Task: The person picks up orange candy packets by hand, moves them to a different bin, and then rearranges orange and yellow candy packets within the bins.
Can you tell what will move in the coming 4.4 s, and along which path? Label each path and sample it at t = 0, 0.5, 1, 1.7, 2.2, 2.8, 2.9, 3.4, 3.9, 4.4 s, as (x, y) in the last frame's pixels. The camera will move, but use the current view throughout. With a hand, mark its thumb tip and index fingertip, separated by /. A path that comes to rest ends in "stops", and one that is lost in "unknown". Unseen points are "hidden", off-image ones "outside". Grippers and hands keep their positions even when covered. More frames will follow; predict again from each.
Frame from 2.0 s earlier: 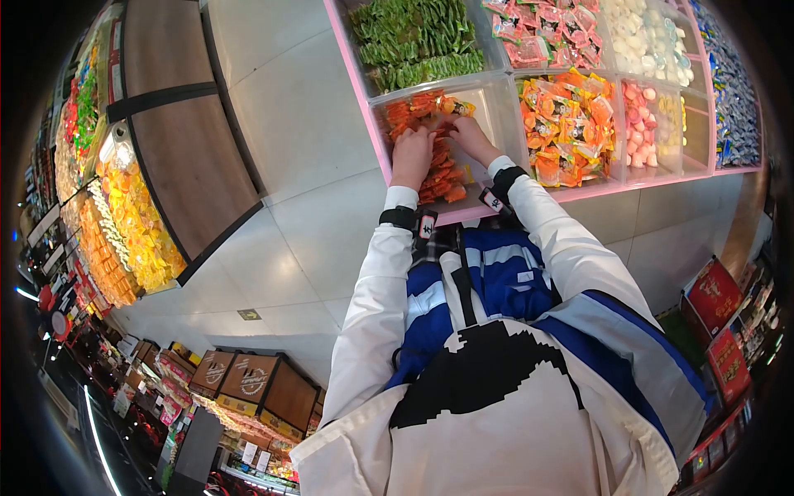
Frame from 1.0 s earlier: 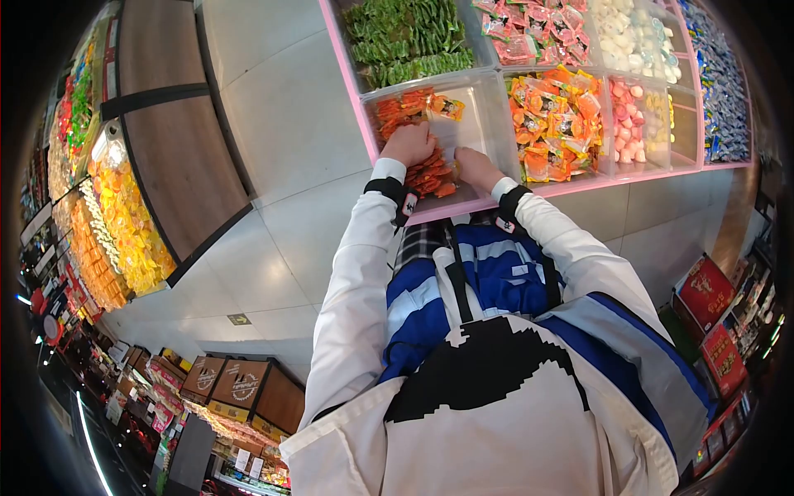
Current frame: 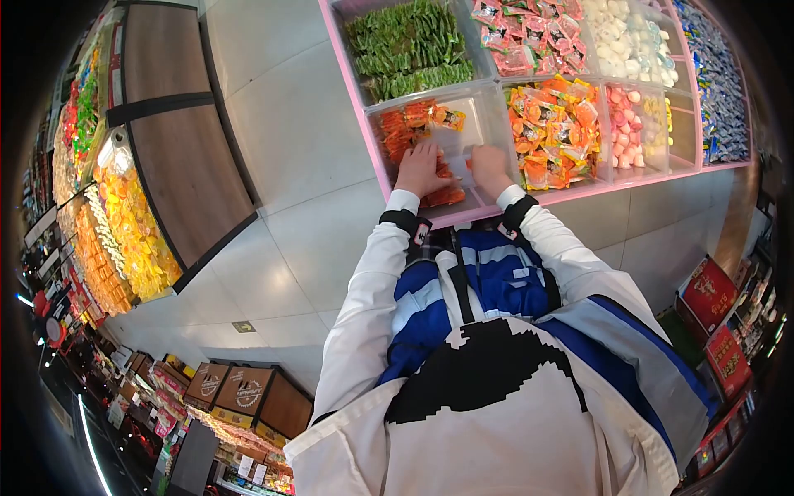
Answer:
orange and yellow candy packet: (449, 118) (449, 118) (453, 117) (565, 129) hidden hidden hidden hidden hidden hidden
orange candy packet: (470, 162) (433, 140) hidden hidden hidden hidden hidden hidden hidden hidden
orange candy packet: hidden hidden hidden hidden (449, 122) (437, 146) hidden hidden hidden hidden
orange candy packet: hidden hidden hidden hidden hidden hidden hidden (543, 102) (433, 150) (429, 132)
left hand: (447, 178)/(435, 152) (425, 145)/(422, 137) (432, 155)/(430, 147) (422, 156)/(428, 150) (423, 162)/(429, 152) (431, 154)/(429, 146) (432, 155)/(431, 146) (443, 157)/(434, 150) (437, 157)/(422, 140) (442, 158)/(429, 149)
right hand: (473, 162)/(473, 160) (441, 146)/(437, 139) (458, 123)/(459, 116) (565, 132)/(562, 124) (456, 127)/(455, 117) (455, 144)/(448, 140) (486, 126)/(480, 119) (537, 113)/(542, 101) (432, 143)/(430, 140) (426, 134)/(434, 129)

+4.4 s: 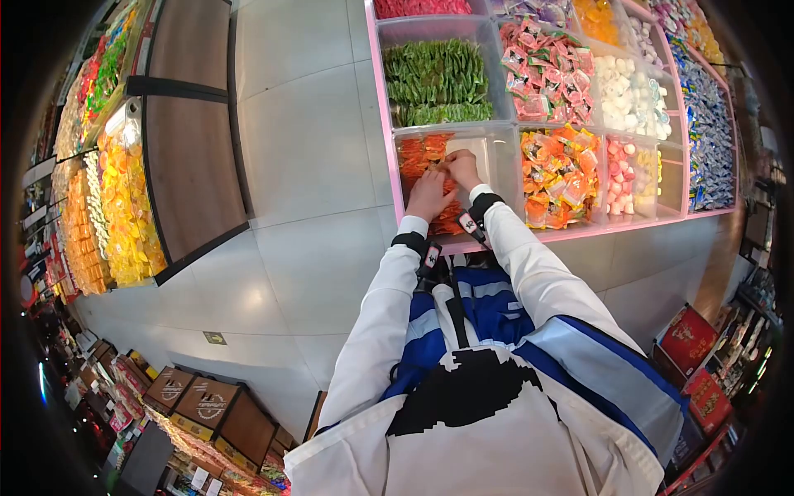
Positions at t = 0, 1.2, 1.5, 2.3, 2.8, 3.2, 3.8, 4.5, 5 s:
orange candy packet: hidden (550, 147) (462, 155) (448, 171) hidden hidden hidden hidden hidden
left hand: (454, 189)/(443, 180) (446, 181)/(440, 178) (446, 181)/(434, 166) (438, 172)/(441, 167) (443, 176)/(436, 175) (441, 178)/(435, 175) (438, 172)/(435, 149) (451, 170)/(441, 160) (447, 169)/(442, 164)
right hand: (439, 166)/(446, 163) (538, 164)/(540, 162) (472, 160)/(469, 152) (457, 175)/(448, 167) (442, 150)/(442, 138) (439, 159)/(435, 139) (455, 175)/(444, 154) (459, 172)/(448, 161) (527, 154)/(531, 143)

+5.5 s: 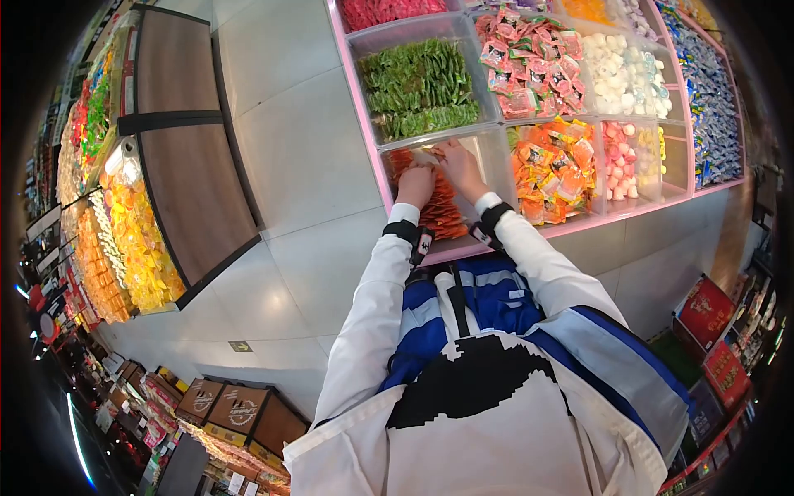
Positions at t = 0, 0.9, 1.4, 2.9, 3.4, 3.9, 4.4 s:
orange candy packet: hidden hidden hidden (542, 140) (437, 154) (438, 161) (448, 171)
left hand: (435, 172)/(428, 165) (435, 171)/(433, 165) (445, 174)/(434, 168) (453, 182)/(439, 167) (448, 183)/(436, 166) (438, 176)/(431, 152) (443, 167)/(443, 161)
right hand: (440, 156)/(439, 149) (503, 150)/(503, 144) (529, 152)/(540, 142) (547, 161)/(548, 150) (444, 158)/(442, 154) (438, 171)/(433, 162) (454, 170)/(451, 171)

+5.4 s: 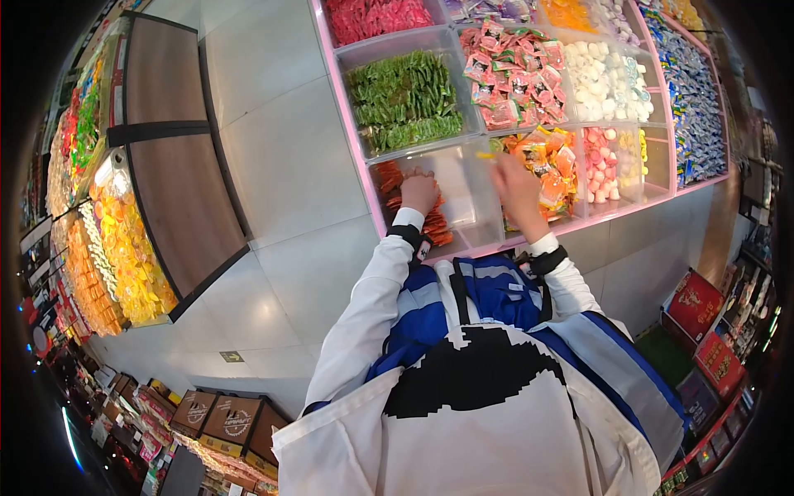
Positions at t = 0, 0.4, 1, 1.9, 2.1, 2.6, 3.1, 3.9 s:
orange candy packet: (488, 156) (421, 167) (423, 167) hidden hidden hidden hidden hidden
orange and yellow candy packet: hidden hidden hidden (523, 159) (445, 183) (413, 164) (426, 175) hidden
left hand: (437, 188)/(427, 179) (433, 187)/(414, 167) (426, 185)/(417, 160) (436, 190)/(414, 167) (435, 190)/(415, 169) (434, 192)/(413, 175) (429, 188)/(415, 164) (430, 195)/(410, 170)
right hand: (493, 167)/(497, 157) (425, 171)/(424, 160) (423, 174)/(415, 167) (515, 160)/(523, 151) (453, 177)/(467, 161) (414, 155)/(417, 157) (436, 163)/(433, 162) (449, 167)/(447, 158)

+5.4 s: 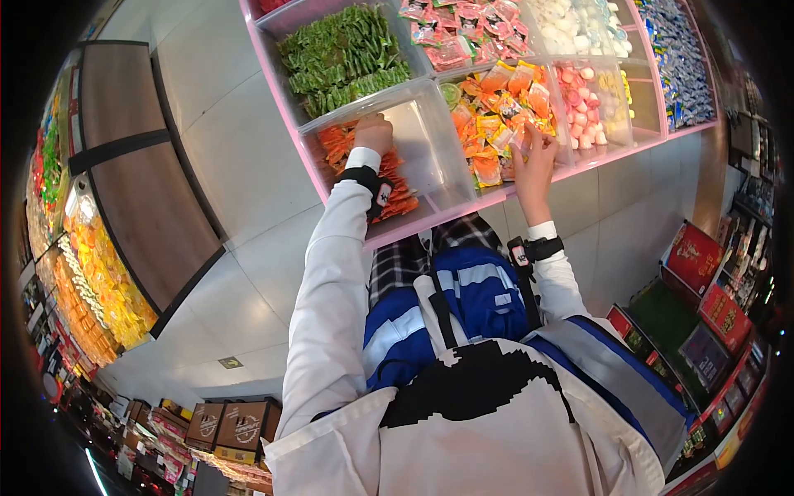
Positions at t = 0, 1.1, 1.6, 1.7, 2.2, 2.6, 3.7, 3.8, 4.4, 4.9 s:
orange candy packet: (528, 136) (423, 198) (414, 195) (413, 195) (417, 194) (412, 194) (418, 196) stops
left hand: (386, 131)/(383, 130) (402, 192)/(407, 183) (382, 204)/(380, 203) (385, 203)/(382, 203) (390, 196)/(389, 195) (411, 192)/(406, 188) (395, 160)/(381, 145) (384, 173)/(369, 161) (364, 195)/(352, 184) (367, 193)/(360, 185)
right hand: (516, 147)/(530, 126) (432, 195)/(432, 194) (418, 194)/(424, 193) (420, 195)/(423, 192) (421, 190)/(421, 186) (409, 183)/(415, 182) (422, 185)/(423, 184) (410, 168)/(411, 166) (407, 140)/(406, 133) (504, 150)/(503, 132)

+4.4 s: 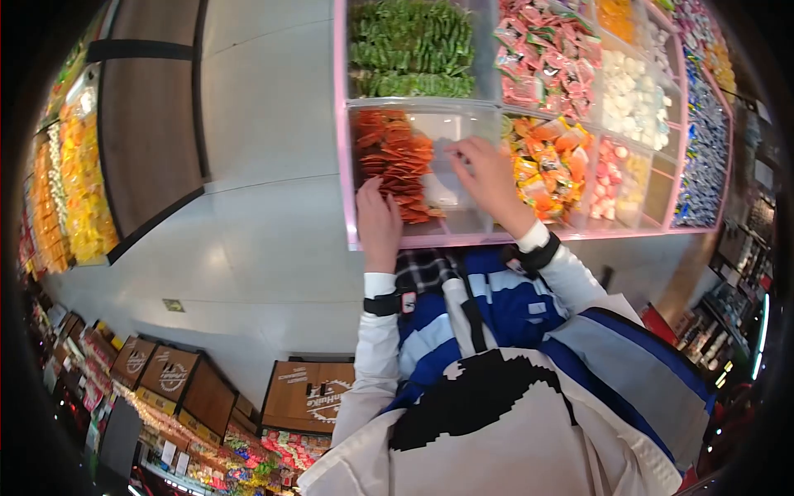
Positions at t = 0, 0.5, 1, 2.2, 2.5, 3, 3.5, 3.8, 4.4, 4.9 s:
orange and yellow candy packet: hidden (537, 179) (442, 130) hidden hidden hidden hidden hidden hidden hidden
orange and yellow candy packets: hidden hidden hidden hidden hidden hidden (561, 173) (561, 172) (487, 168) (500, 165)
left hand: (389, 195)/(381, 179) (393, 194)/(389, 183) (390, 193)/(384, 179) (396, 196)/(392, 186) (403, 199)/(400, 191) (400, 208)/(395, 198) (386, 201)/(383, 192) (477, 195)/(462, 176) (484, 188)/(472, 175) (498, 181)/(479, 159)
right hand: (458, 159)/(458, 151) (533, 199)/(539, 183) (454, 145)/(459, 130) (470, 143)/(466, 134) (545, 166)/(552, 158) (530, 187)/(534, 174) (548, 191)/(557, 175) (554, 169)/(553, 170) (495, 183)/(491, 146) (517, 182)/(511, 154)

